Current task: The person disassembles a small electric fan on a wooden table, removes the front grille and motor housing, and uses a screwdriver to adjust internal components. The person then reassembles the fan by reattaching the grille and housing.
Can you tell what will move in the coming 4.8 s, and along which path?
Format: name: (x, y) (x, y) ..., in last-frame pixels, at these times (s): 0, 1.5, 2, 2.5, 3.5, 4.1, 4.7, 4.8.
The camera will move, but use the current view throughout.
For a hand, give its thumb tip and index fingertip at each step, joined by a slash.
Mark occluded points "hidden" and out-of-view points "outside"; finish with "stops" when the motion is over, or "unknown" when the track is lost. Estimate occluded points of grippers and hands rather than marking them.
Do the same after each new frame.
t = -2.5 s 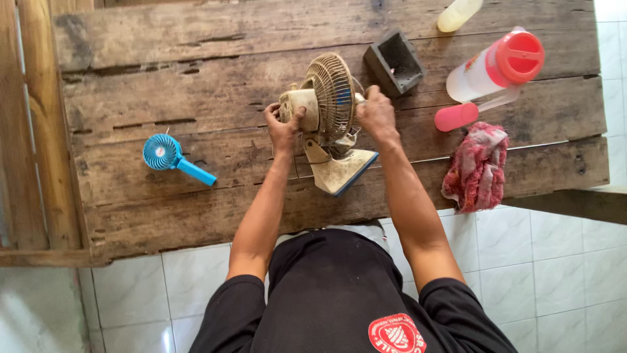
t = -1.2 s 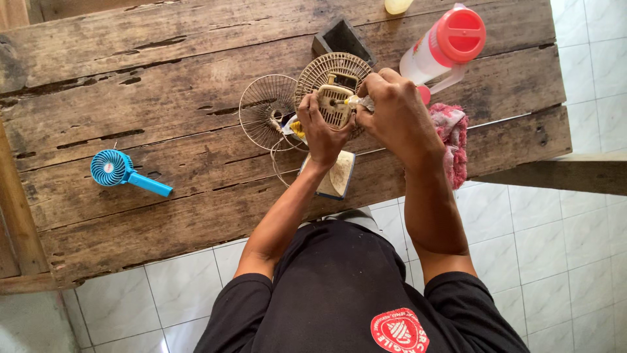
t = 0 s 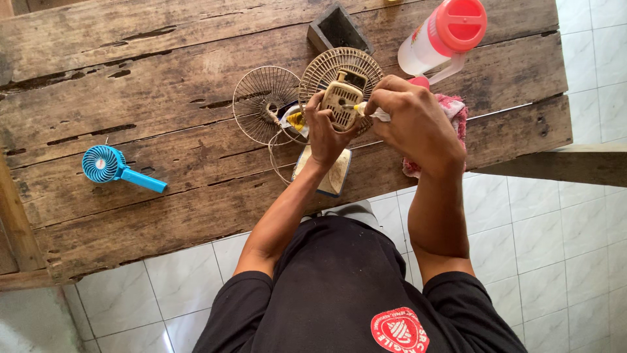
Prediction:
cream desk fan with blue base: (335, 118) (337, 119) (325, 124) (323, 133) (316, 138) (312, 139) (315, 146) (317, 144)
yellow and clear screwdriver: (373, 111) (368, 102) (365, 100) (362, 98) (359, 107) (362, 110) stops
left hand: (364, 119)/(332, 109) (373, 120)/(342, 103) (363, 117)/(336, 105) (361, 119)/(342, 105) (354, 129)/(335, 115) (348, 127)/(332, 108) (352, 135)/(339, 96) (351, 135)/(339, 96)
right hand: (370, 119)/(370, 108) (359, 106)/(369, 92) (349, 106)/(367, 101) (375, 98)/(386, 95) (359, 104)/(384, 108) (351, 109)/(365, 106) (372, 112)/(378, 109) (370, 112)/(381, 108)

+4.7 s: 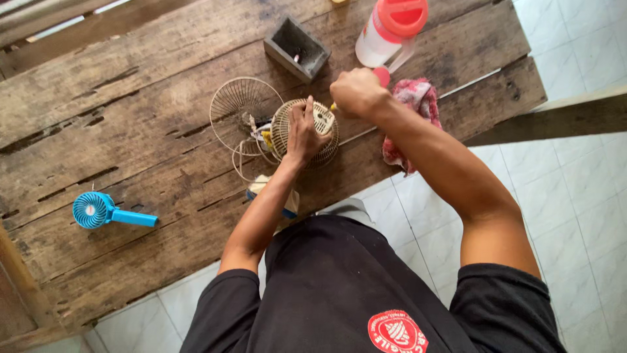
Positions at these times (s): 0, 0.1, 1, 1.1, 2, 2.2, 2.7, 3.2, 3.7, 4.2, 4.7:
cream desk fan with blue base: (296, 147) (297, 145) (283, 138) (283, 139) (254, 172) (249, 179) (244, 180) (244, 180) (245, 184) stops
yellow and clear screwdriver: (335, 106) (334, 104) (330, 105) (328, 105) (292, 127) (287, 135) (282, 138) (282, 140) (281, 140) (279, 143) (275, 147)
left hand: (329, 130)/(309, 96) (328, 130)/(308, 95) (315, 132)/(304, 94) (315, 133)/(308, 105) (290, 152)/(260, 130) (285, 160)/(256, 138) (283, 161)/(253, 135) (283, 163)/(254, 136) (286, 166)/(253, 139) stops
right hand: (342, 105)/(347, 101) (341, 105)/(350, 99) (333, 107)/(345, 101) (332, 105)/(344, 104) (295, 128)/(294, 123) (289, 135)/(291, 131) (287, 138)/(286, 132) (288, 138)/(291, 137) (282, 136)/(298, 136) (281, 133)/(295, 126) (278, 146)/(293, 138)

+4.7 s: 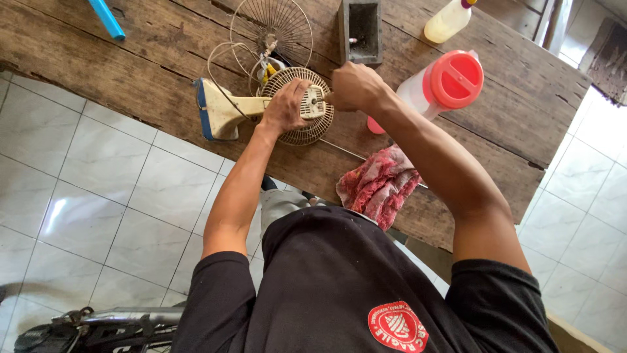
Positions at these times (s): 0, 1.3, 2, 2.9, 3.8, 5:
right hand: (330, 99)/(347, 104) (336, 87)/(354, 96) (340, 97)/(351, 103) (341, 100)/(344, 103) (332, 98)/(341, 98) (338, 96)/(346, 97)

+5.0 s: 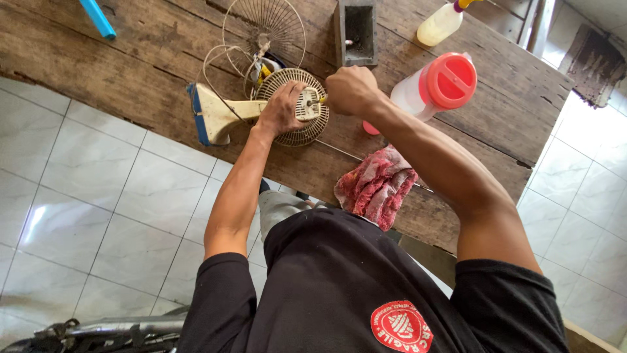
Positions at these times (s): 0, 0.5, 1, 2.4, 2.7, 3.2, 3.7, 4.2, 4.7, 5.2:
left hand: (313, 119)/(306, 83) (311, 123)/(307, 85) (315, 122)/(314, 97) (317, 115)/(309, 97) (312, 120)/(308, 79) stops
right hand: (333, 99)/(341, 101) (328, 113)/(340, 106) (335, 107)/(338, 104) (334, 98)/(349, 100) (338, 101)/(340, 102) (333, 98)/(338, 101) (327, 98)/(333, 104) (318, 103)/(338, 101) (323, 97)/(331, 93) (323, 107)/(330, 102)

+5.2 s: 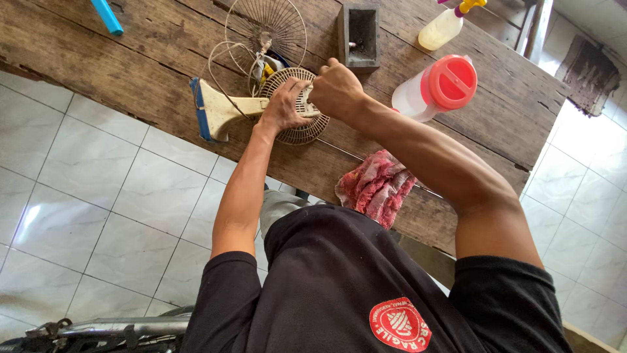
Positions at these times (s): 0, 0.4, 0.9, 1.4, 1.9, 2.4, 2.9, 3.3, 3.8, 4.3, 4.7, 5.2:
left hand: (318, 122)/(315, 77) (320, 120)/(321, 87) (320, 121)/(321, 85) (322, 97)/(327, 92) (315, 120)/(316, 68) (316, 119)/(313, 69) (314, 121)/(312, 76) (319, 122)/(314, 81) (315, 121)/(316, 82) (318, 121)/(316, 88) (318, 120)/(318, 86) (317, 119)/(316, 91)
right hand: (326, 108)/(333, 103) (322, 86)/(337, 94) (327, 94)/(338, 95) (320, 75)/(328, 71) (319, 84)/(322, 79) (313, 91)/(325, 79) (321, 85)/(322, 78) (321, 81)/(332, 79) (316, 83)/(327, 58) (316, 81)/(328, 65) (319, 93)/(309, 84) (331, 85)/(322, 82)

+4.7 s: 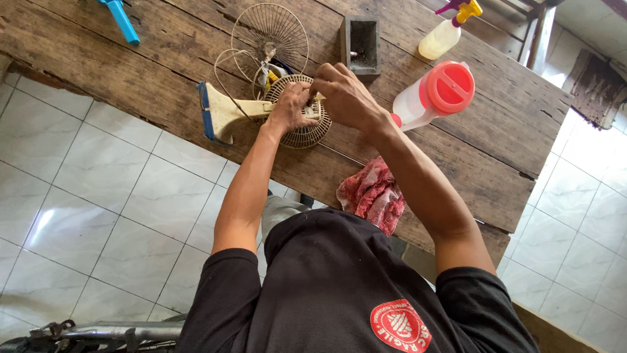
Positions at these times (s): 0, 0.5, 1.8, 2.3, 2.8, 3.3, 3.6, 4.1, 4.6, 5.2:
yellow and clear screwdriver: (320, 96) (325, 95) (331, 95) (339, 97) (341, 98) (341, 100) (339, 94) (338, 96) (352, 89) (337, 97)
left hand: (319, 124)/(320, 91) (319, 123)/(319, 96) (329, 122)/(320, 86) (325, 118)/(318, 98) (320, 123)/(319, 101) (326, 124)/(318, 102) (328, 121)/(316, 94) (329, 125)/(318, 92) (323, 122)/(311, 102) (311, 96)/(307, 101)
right hand: (321, 97)/(311, 88) (332, 89)/(324, 86) (341, 89)/(336, 88) (354, 92)/(348, 88) (353, 90)/(352, 86) (355, 90)/(351, 86) (351, 87)/(349, 83) (349, 88)/(347, 84) (370, 72)/(371, 73) (343, 105)/(341, 103)

